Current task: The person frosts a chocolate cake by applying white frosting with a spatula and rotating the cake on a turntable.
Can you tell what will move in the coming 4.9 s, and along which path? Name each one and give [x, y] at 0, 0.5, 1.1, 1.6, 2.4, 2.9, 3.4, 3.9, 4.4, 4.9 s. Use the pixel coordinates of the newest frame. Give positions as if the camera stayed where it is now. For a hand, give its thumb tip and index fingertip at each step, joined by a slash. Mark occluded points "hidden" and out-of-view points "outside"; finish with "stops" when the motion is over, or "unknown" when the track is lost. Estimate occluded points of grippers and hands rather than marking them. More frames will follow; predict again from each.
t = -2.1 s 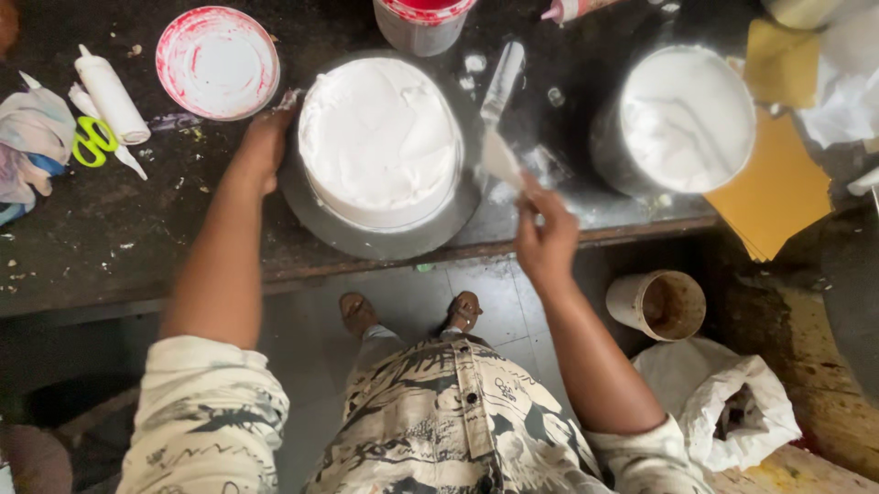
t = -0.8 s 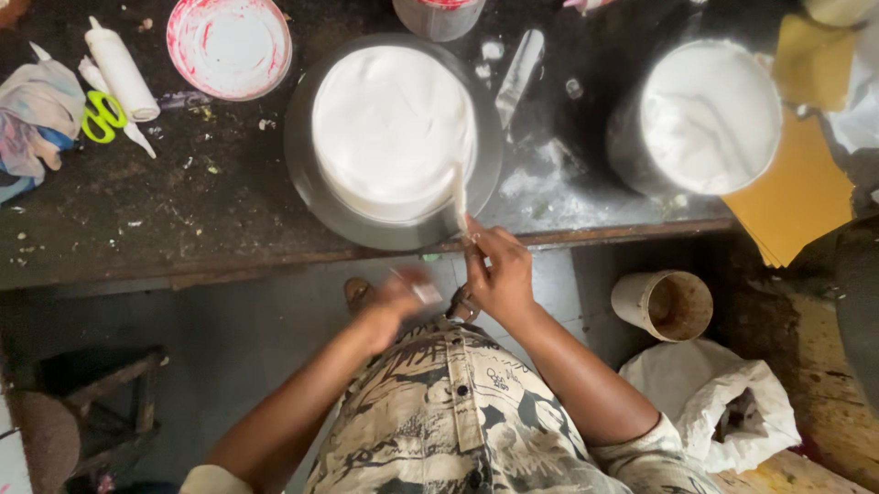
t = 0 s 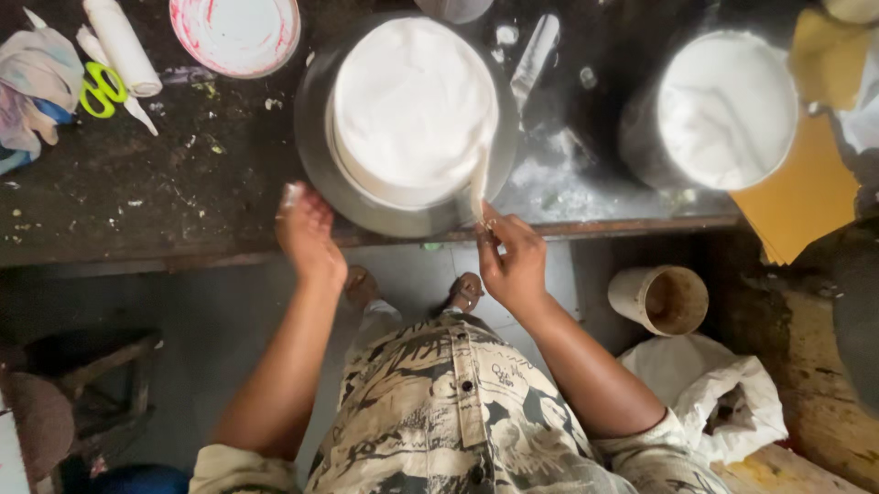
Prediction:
white frosted cake: [413, 111] [409, 113] [407, 115] [394, 119] [418, 121] [416, 111] [413, 106] [407, 113] [410, 106] [417, 105]
white triangular scraper: [478, 187] [469, 190] [504, 261] [677, 154] [514, 158] [495, 179] [484, 174] [479, 186] [472, 183] [483, 182]
left hand: [326, 202]/[337, 209] [419, 270]/[416, 269] [301, 177]/[326, 168] [310, 165]/[313, 160] [339, 200]/[328, 189] [285, 168]/[278, 155] [392, 233]/[391, 232] [347, 202]/[329, 189] [404, 245]/[411, 248] [398, 236]/[406, 226]
right hand: [482, 229]/[480, 201] [474, 230]/[475, 205] [531, 271]/[529, 262] [673, 185]/[665, 166] [526, 182]/[522, 173] [502, 211]/[500, 194] [491, 212]/[490, 191] [493, 217]/[492, 200] [489, 217]/[487, 200] [494, 214]/[494, 195]

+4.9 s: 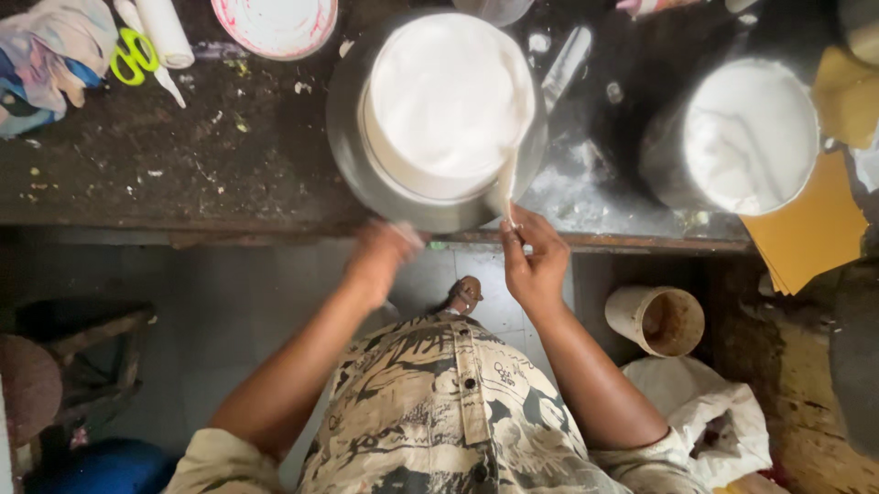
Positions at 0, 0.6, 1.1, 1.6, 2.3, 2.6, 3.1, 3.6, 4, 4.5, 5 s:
white frosted cake: [448, 106] [462, 115] [364, 160] stops
round grey turntable: [437, 123] [443, 129] [452, 129] [387, 138] stops
white triangular scraper: [504, 189] [514, 234] [698, 198] [564, 179] stops
long black-handled metal spatula: [554, 86] [554, 86] [554, 86] [554, 86] [532, 139] [612, 160] [721, 214] [743, 193] [620, 228] [605, 203] [600, 240]
left hand: [406, 234]/[414, 226] [414, 255]/[415, 233] [358, 216]/[364, 209] [360, 256]/[363, 237] [477, 264]/[476, 246] [534, 257]/[530, 241] [544, 293]/[545, 272] [587, 283]/[586, 246] [542, 298]/[522, 255] [534, 269]/[518, 243] [536, 281]/[524, 257]
right hand: [507, 222]/[509, 204] [526, 261]/[523, 241] [680, 238]/[679, 216] [510, 151]/[535, 136] [513, 178]/[516, 174] [566, 199]/[566, 213] [784, 203]/[774, 200] [626, 226]/[623, 231] [738, 196]/[741, 175] [616, 220]/[666, 155] [607, 216]/[656, 135]

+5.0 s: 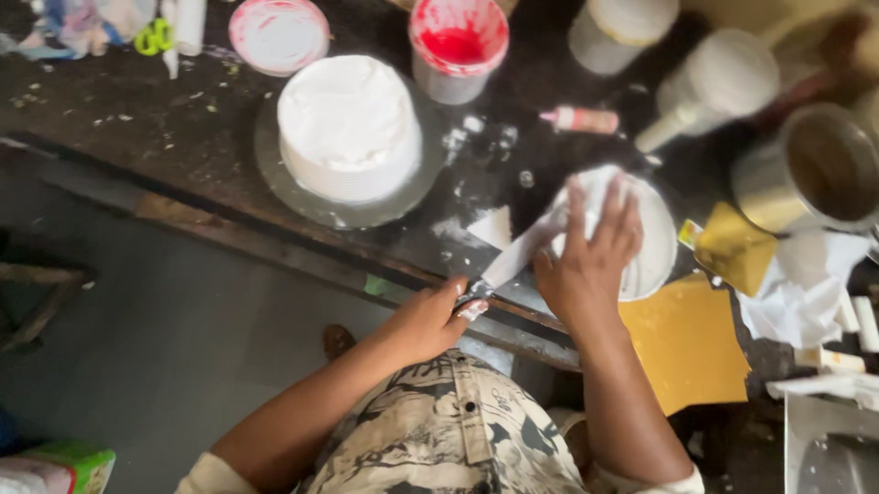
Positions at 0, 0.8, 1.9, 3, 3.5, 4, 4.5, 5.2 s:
white frosted cake: [349, 128] [349, 128] [349, 128] [349, 128] [349, 128] [389, 140] [394, 138] [378, 129]
round grey turntable: [349, 147] [349, 147] [349, 147] [349, 147] [349, 147] [385, 160] [392, 155] [375, 145]
long black-handled metal spatula: [529, 244] [602, 233] [504, 197] [497, 155] [533, 213] [499, 179] [388, 172] [552, 233]
left hand: [477, 305]/[470, 283] [511, 323]/[487, 308] [448, 280]/[441, 271] [467, 289]/[474, 289] [447, 295]/[445, 290] [348, 246]/[348, 245] [349, 257]/[358, 253] [462, 305]/[464, 300]
right hand: [544, 261]/[585, 196] [609, 263]/[615, 264] [605, 253]/[598, 236] [481, 223]/[479, 223] [536, 283]/[557, 248] [504, 227]/[511, 221] [423, 236]/[414, 227] [630, 292]/[639, 274]

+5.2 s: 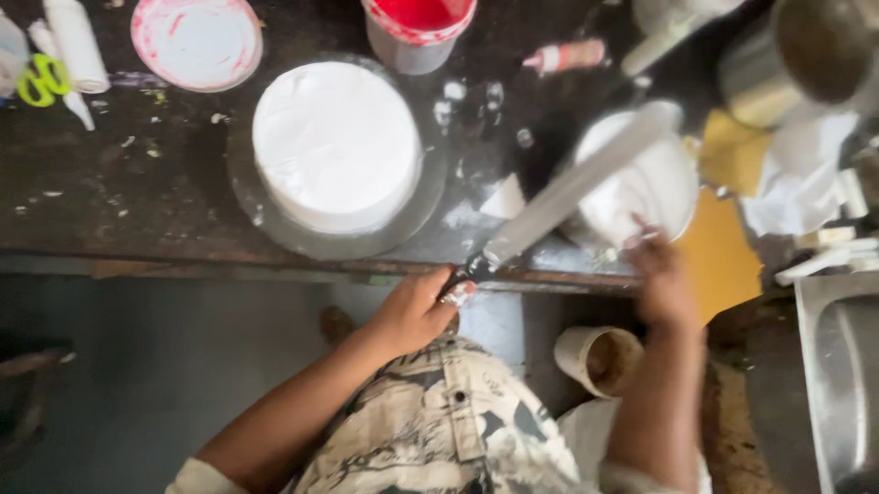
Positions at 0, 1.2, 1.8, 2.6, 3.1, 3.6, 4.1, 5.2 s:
white frosted cake: [338, 145] [338, 145] [338, 145] [359, 137] [351, 140] [351, 140] [363, 134] [322, 156]
round grey turntable: [338, 158] [338, 158] [338, 158] [356, 160] [349, 158] [349, 158] [360, 147] [315, 171]
long black-handled metal spatula: [549, 209] [368, 178] [529, 195] [458, 153] [432, 145] [527, 187] [484, 143] [409, 145]
left hand: [469, 293]/[470, 287] [389, 286]/[393, 271] [466, 291]/[463, 274] [344, 248]/[340, 241] [437, 279]/[439, 247] [462, 278]/[443, 278] [336, 243]/[345, 243] [425, 298]/[431, 261]
right hand: [630, 237]/[636, 215] [406, 240]/[391, 232] [620, 229]/[628, 210] [471, 191]/[479, 186] [439, 208]/[430, 203] [629, 228]/[640, 213] [498, 196]/[506, 186] [428, 202]/[419, 195]

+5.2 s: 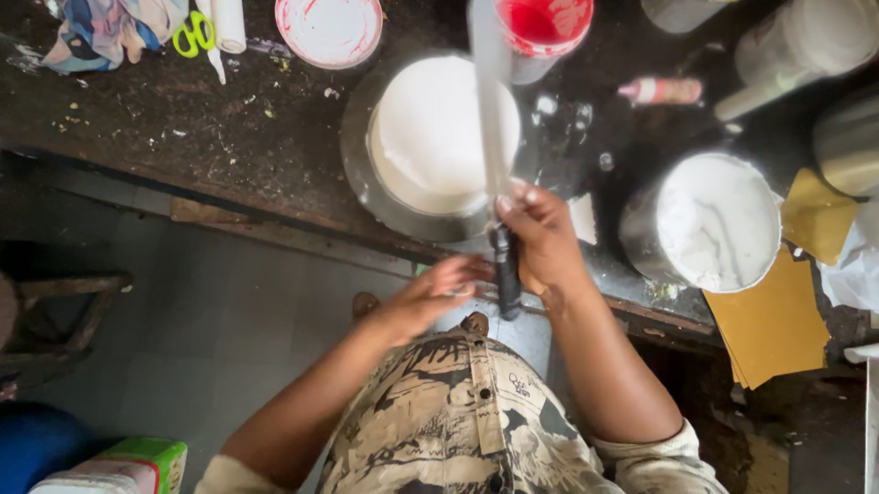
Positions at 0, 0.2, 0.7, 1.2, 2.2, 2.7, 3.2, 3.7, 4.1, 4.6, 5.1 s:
white frosted cake: [444, 134] [444, 134] [444, 134] [444, 122] [434, 118] [434, 118] [444, 120] [436, 122] [436, 122] [436, 122] [451, 129]
long black-handled metal spatula: [494, 144] [643, 216] [606, 179] [547, 153] [581, 152] [576, 155] [552, 127] [438, 172] [610, 215] [624, 172] [574, 144]
left hand: [473, 296]/[484, 262] [534, 293]/[536, 278] [523, 270]/[512, 256] [402, 230]/[399, 225] [509, 280]/[512, 279] [503, 266]/[495, 276] [382, 212]/[377, 208] [415, 232]/[412, 227] [517, 303]/[517, 294] [507, 269]/[499, 274] [409, 226]/[408, 223]
right hand: [500, 203]/[493, 195] [605, 229]/[603, 218] [565, 247]/[574, 225] [563, 211]/[575, 208] [556, 221]/[557, 216] [624, 261]/[629, 236] [547, 201]/[562, 192] [479, 251]/[486, 252] [606, 233]/[599, 223] [520, 267]/[549, 215] [567, 215]/[580, 208]

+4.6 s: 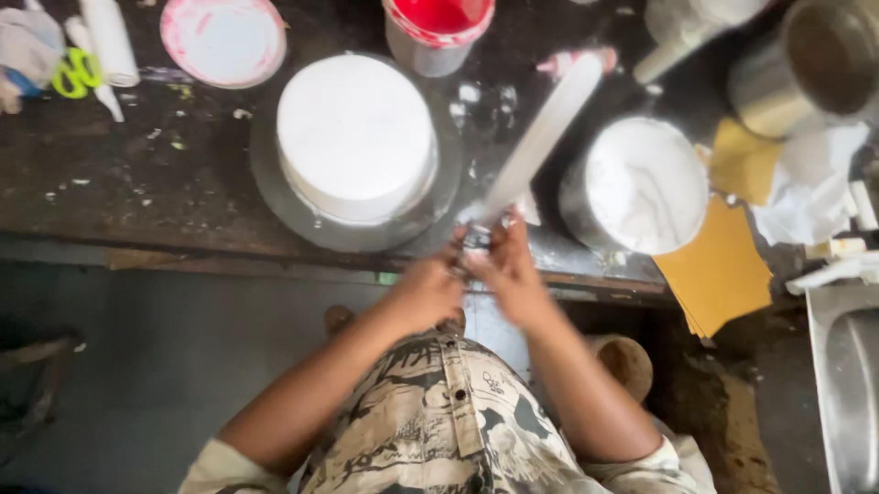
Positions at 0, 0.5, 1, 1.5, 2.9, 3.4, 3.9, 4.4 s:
white frosted cake: [356, 137] [382, 134] [389, 139] [415, 137] stops
round grey turntable: [356, 152] [382, 149] [386, 153] [409, 149] stops
long black-handled metal spatula: [526, 158] [470, 138] [404, 157] [553, 207] [399, 147] [609, 220] [477, 209] [393, 277]
left hand: [460, 264]/[454, 270] [359, 237]/[358, 234] [371, 242]/[364, 236] [478, 290]/[471, 283] [469, 311]/[475, 292] [483, 313]/[477, 304] [455, 261]/[454, 274] [376, 283]/[363, 280]
right hand: [470, 261]/[491, 204] [507, 202]/[519, 193] [452, 212]/[463, 214] [559, 215]/[552, 205] [443, 229]/[438, 223] [728, 222]/[727, 228] [707, 231]/[733, 217] [418, 271]/[423, 219]

